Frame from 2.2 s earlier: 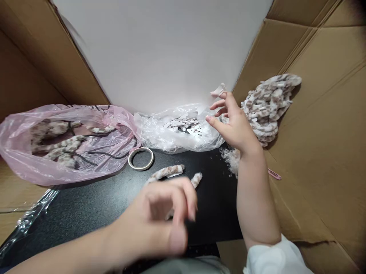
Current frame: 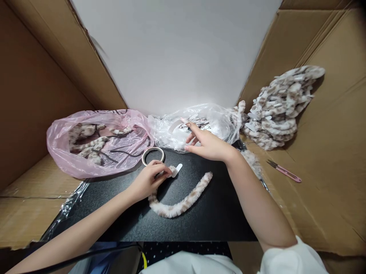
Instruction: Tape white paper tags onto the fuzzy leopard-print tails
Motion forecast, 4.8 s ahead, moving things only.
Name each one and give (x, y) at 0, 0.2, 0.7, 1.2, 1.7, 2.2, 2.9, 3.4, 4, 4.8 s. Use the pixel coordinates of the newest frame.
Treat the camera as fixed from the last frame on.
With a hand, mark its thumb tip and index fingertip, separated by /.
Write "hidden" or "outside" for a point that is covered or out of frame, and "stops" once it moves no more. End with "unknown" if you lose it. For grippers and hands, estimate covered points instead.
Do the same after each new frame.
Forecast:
fuzzy leopard-print tail: (173, 211) (173, 210) (172, 214) (172, 225) (177, 217) (178, 220) (178, 218) (175, 214) (179, 216) (180, 215)
white paper tag: (178, 169) (178, 169) (176, 174) (173, 178) (177, 171) (180, 171) (185, 171) hidden hidden hidden
strip of tape: (178, 123) (177, 122) (158, 140) (159, 136) (178, 127) (200, 147) (201, 147) (208, 146) (192, 188) (189, 187)
left hand: (169, 173)/(171, 175) (171, 176)/(173, 169) (171, 177)/(169, 175) (171, 174)/(168, 176) (180, 160)/(178, 163) (187, 165)/(185, 167) (188, 172)/(185, 171) (183, 168)/(178, 177) (188, 169)/(184, 179) (184, 168)/(187, 176)
right hand: (186, 148)/(182, 121) (183, 153)/(178, 122) (172, 174)/(158, 142) (173, 169)/(159, 135) (179, 160)/(175, 123) (187, 171)/(196, 142) (187, 175)/(198, 143) (193, 167)/(200, 147) (183, 172)/(187, 182) (185, 171)/(190, 176)

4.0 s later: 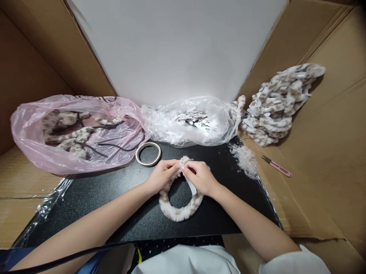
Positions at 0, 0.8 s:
right hand: (181, 168)/(186, 178) (184, 167)/(188, 171)

